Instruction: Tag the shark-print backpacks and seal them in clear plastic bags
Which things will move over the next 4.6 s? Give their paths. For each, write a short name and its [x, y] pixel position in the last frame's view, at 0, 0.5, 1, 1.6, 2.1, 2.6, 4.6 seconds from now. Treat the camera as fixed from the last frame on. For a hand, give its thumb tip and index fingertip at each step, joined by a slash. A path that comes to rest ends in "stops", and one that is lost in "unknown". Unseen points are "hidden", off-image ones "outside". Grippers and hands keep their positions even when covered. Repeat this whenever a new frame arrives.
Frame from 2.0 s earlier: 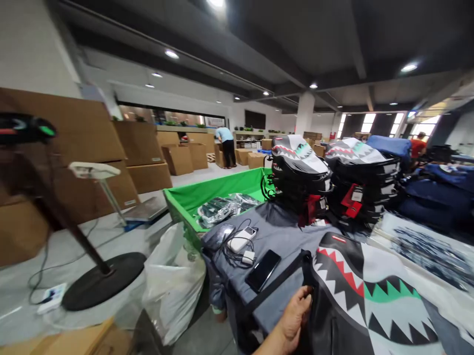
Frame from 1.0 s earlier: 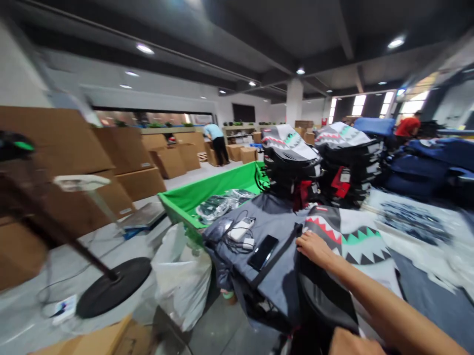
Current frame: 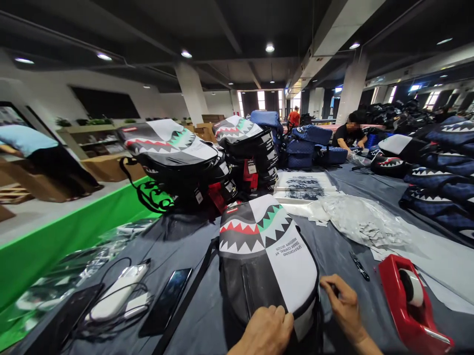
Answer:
black and white shark-print backpack: [268, 261] [265, 265] [267, 262] [268, 257] [258, 255] [249, 259] [258, 260]
left hand: [283, 327]/[281, 329] [259, 310]/[255, 318] [241, 296]/[237, 287] [241, 288]/[238, 288] [232, 314]/[229, 323] [303, 322]/[299, 318] [299, 350]/[301, 346]
right hand: [321, 279]/[319, 282] [305, 240]/[305, 235] [290, 319]/[278, 311] [291, 323]/[279, 315] [280, 302]/[276, 300] [306, 318]/[298, 299] unknown

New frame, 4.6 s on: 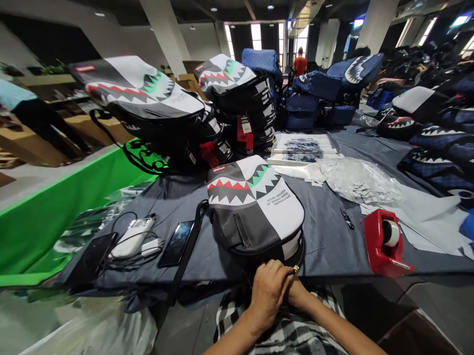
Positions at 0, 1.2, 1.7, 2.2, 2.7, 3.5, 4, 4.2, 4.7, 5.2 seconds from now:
black and white shark-print backpack: [256, 215] hidden hidden [242, 224] stops
white tissue paper strip: hidden hidden [413, 238] [430, 290] [288, 287] [241, 292] [262, 295] [270, 288] [273, 287] [268, 277]

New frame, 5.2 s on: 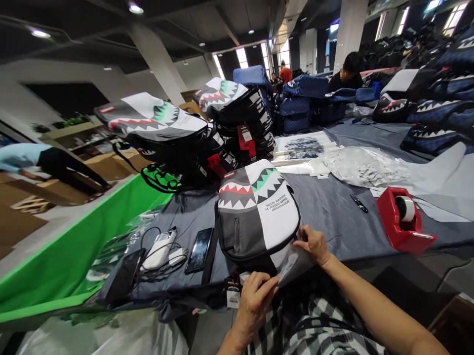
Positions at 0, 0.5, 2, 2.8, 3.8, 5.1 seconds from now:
white tissue paper strip: [289, 263] [276, 279] [275, 250] [281, 265] [283, 266] [287, 259]
left hand: [273, 285]/[278, 277] [265, 289]/[269, 282] [261, 268]/[263, 268] [262, 272]/[265, 273] [269, 271]/[266, 268] [278, 271]/[276, 275]
right hand: [295, 240]/[302, 237] [290, 273]/[293, 267] [288, 232]/[296, 240] [293, 252]/[292, 259] [295, 255]/[294, 257] [295, 253]/[298, 250]

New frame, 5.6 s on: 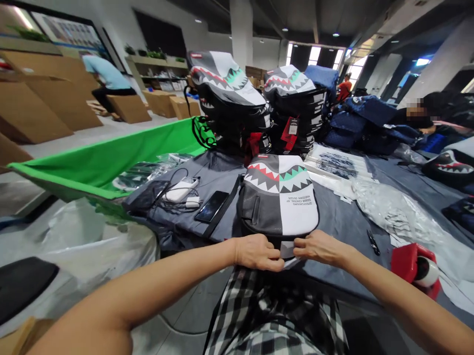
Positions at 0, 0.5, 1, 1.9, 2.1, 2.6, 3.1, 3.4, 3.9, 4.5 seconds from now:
black and white shark-print backpack: [278, 202] [279, 209] [281, 206] [279, 206] [278, 210] [286, 209] [290, 203] [290, 204] [286, 204] [294, 204]
white tissue paper strip: [288, 257] [283, 270] [294, 261] [280, 261] [279, 271] [292, 268] [310, 256] [316, 256] [318, 256] [315, 260]
left hand: [277, 265]/[279, 265] [267, 282]/[274, 280] [289, 267]/[281, 276] [284, 274]/[274, 278] [269, 269]/[268, 269] [285, 271]/[291, 259] [317, 261]/[307, 274] [315, 261]/[306, 268] [312, 268]/[310, 265] [316, 295]/[310, 263]
right hand: [299, 251]/[301, 255] [302, 259]/[300, 262] [305, 258]/[305, 259] [294, 266]/[292, 260] [280, 276]/[284, 266] [298, 263]/[290, 256] [312, 257]/[306, 250] [410, 294]/[407, 289] [436, 299]/[431, 307] [330, 287]/[323, 294]

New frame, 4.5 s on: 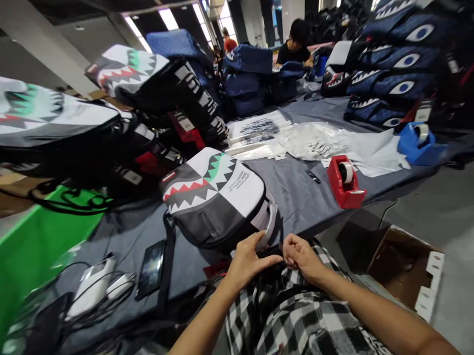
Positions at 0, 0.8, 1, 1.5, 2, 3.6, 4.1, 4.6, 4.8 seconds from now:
black and white shark-print backpack: [216, 200] [219, 200] [218, 200] [217, 201] [219, 205] [216, 214] [210, 216] [192, 213] [191, 215]
white tissue paper strip: [269, 229] [268, 226] [269, 227] [271, 225] [265, 239] hidden [256, 260] [219, 269] [210, 272]
red and black hang tags: [216, 271] [216, 271] [216, 271] [216, 271] [216, 271] [216, 271] [216, 271] [263, 243] [259, 250]
left hand: [280, 257]/[268, 234] [264, 240]/[269, 235] [263, 240]/[268, 234] [264, 244]/[269, 233] [223, 261]/[234, 253] unknown

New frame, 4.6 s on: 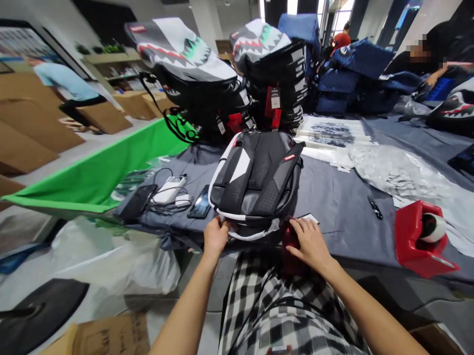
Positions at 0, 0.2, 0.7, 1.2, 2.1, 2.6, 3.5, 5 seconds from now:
white tissue paper strip: [250, 237] [248, 236] [239, 232] [231, 233] [232, 232] [230, 232] [231, 231] [259, 230]
red and black hang tags: [298, 242] [293, 247] [284, 247] [276, 255] [272, 264] [268, 260] [275, 257] [279, 254]
left hand: [229, 220]/[228, 222] [225, 231]/[217, 226] [257, 228]/[259, 230] [265, 239]/[270, 232] [270, 230]/[271, 228] [263, 236]/[268, 231] [268, 233]/[269, 232] [276, 236]/[270, 229]
right hand: [291, 244]/[288, 224] [298, 249]/[292, 252] [297, 241]/[290, 228] [269, 229]/[271, 233] [269, 227]/[272, 233] [269, 230]/[270, 238] [273, 221]/[276, 226] outside/[471, 249]

